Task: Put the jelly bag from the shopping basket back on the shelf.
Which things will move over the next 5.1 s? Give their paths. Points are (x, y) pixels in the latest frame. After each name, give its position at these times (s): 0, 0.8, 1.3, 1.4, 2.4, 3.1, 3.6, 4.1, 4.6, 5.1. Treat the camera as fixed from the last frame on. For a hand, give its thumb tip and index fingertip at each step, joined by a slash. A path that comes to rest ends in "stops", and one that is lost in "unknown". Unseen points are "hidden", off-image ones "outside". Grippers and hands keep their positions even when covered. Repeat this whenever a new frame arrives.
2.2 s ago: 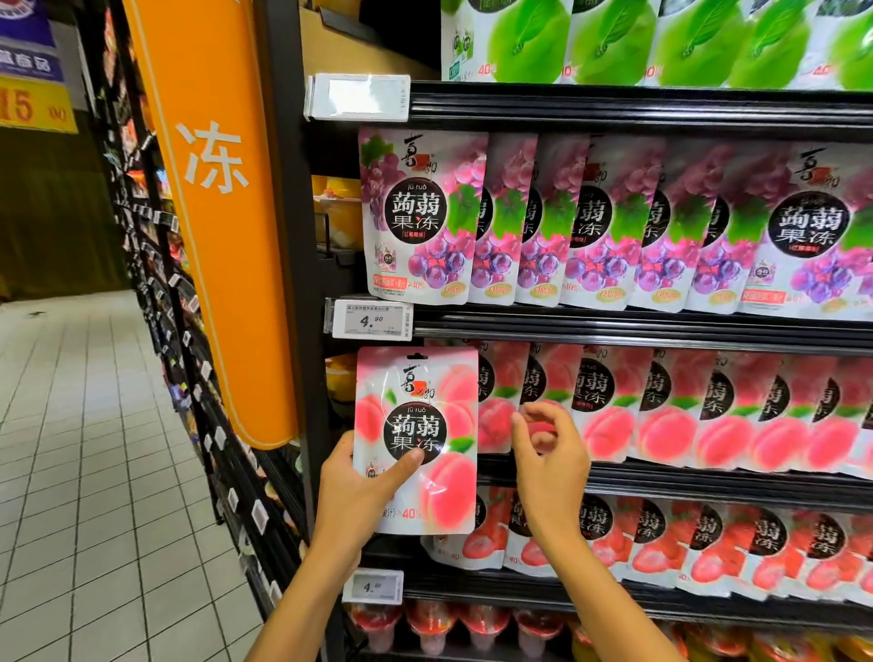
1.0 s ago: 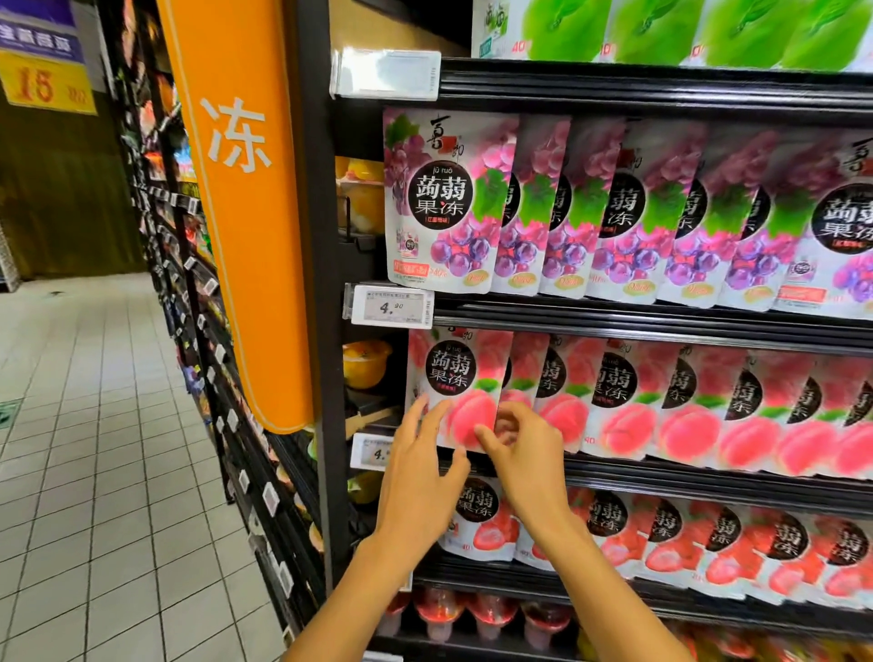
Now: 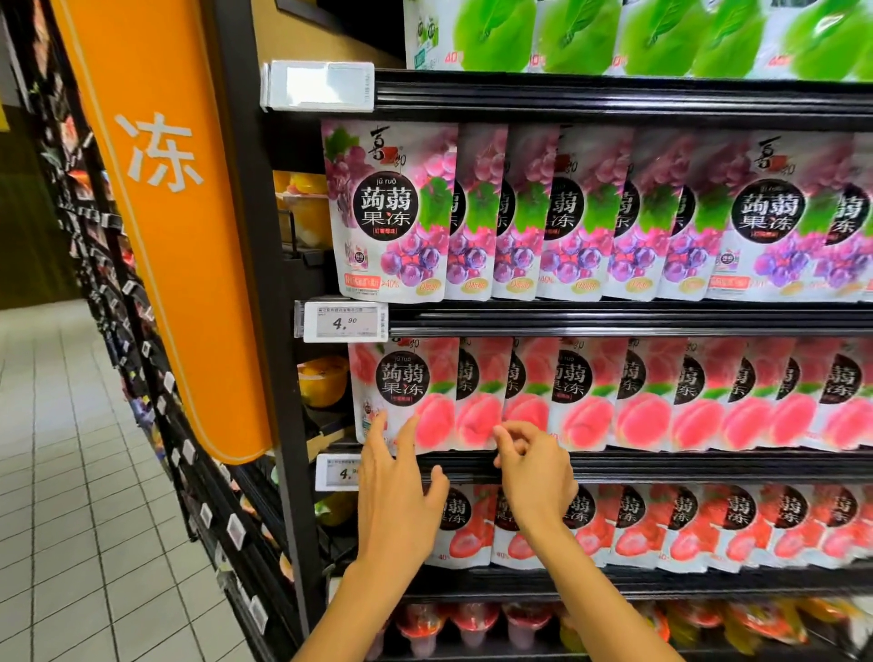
left hand: (438, 463)/(417, 411) (517, 478)/(521, 431) (592, 462)/(595, 422) (608, 461)/(610, 421) (591, 462)/(614, 414) (645, 465)/(650, 424) (654, 493)/(655, 453) (669, 481)/(649, 453) stops
right hand: (499, 421)/(497, 426) (564, 419)/(560, 426) (634, 426)/(623, 433) (622, 429)/(612, 434) (678, 425)/(683, 421) (716, 427)/(708, 427) (784, 424)/(778, 424) (826, 425)/(829, 423) (831, 431)/(823, 431) (855, 434)/(861, 435)

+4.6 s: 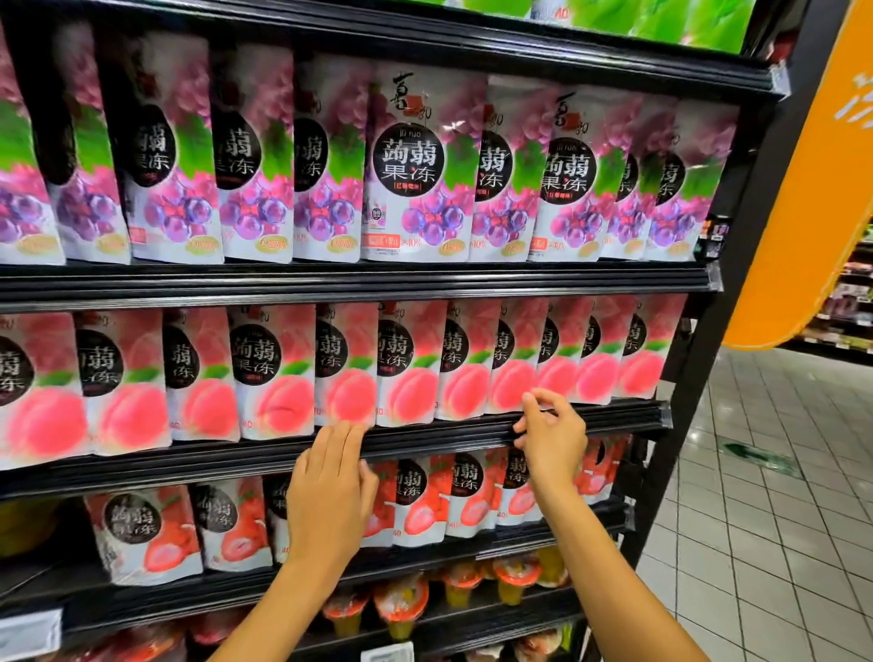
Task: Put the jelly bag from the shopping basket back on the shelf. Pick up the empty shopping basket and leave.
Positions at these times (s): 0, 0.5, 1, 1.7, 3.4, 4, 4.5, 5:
left hand: (357, 459)/(352, 431) (359, 460)/(356, 435) (359, 462)/(357, 438) (357, 460)/(358, 433) outside outside outside outside
right hand: (532, 393)/(527, 394) (546, 394)/(555, 394) (567, 390)/(567, 391) (619, 393)/(632, 388) outside outside outside outside

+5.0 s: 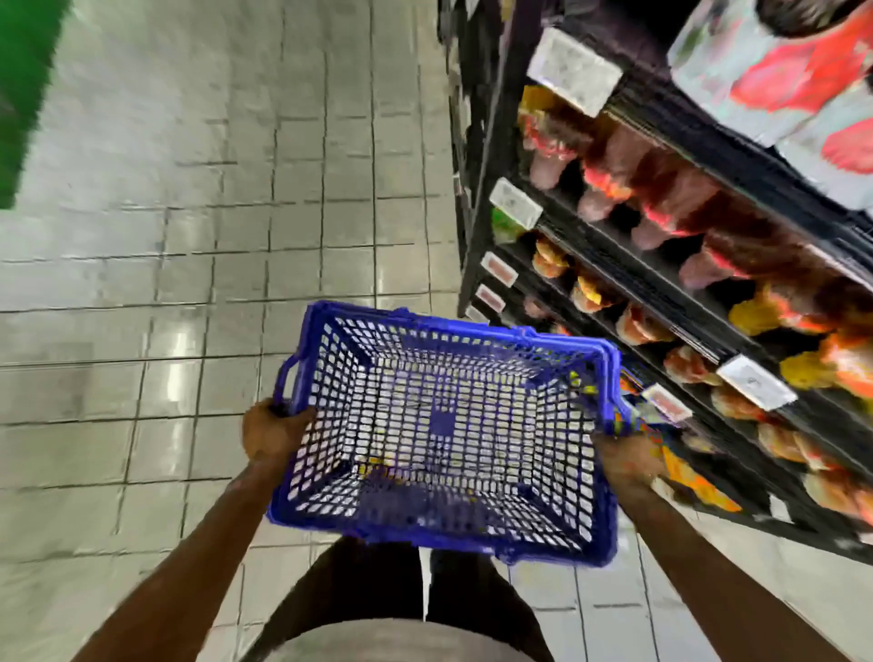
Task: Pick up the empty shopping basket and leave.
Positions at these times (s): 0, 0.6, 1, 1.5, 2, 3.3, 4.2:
blue plastic shopping basket: (445, 430) (116, 305) outside outside outside outside outside
left hand: (315, 410)/(299, 413) outside outside outside outside outside outside
right hand: (588, 425)/(608, 438) (272, 190)/(293, 201) (124, 75)/(135, 79) outside outside outside outside

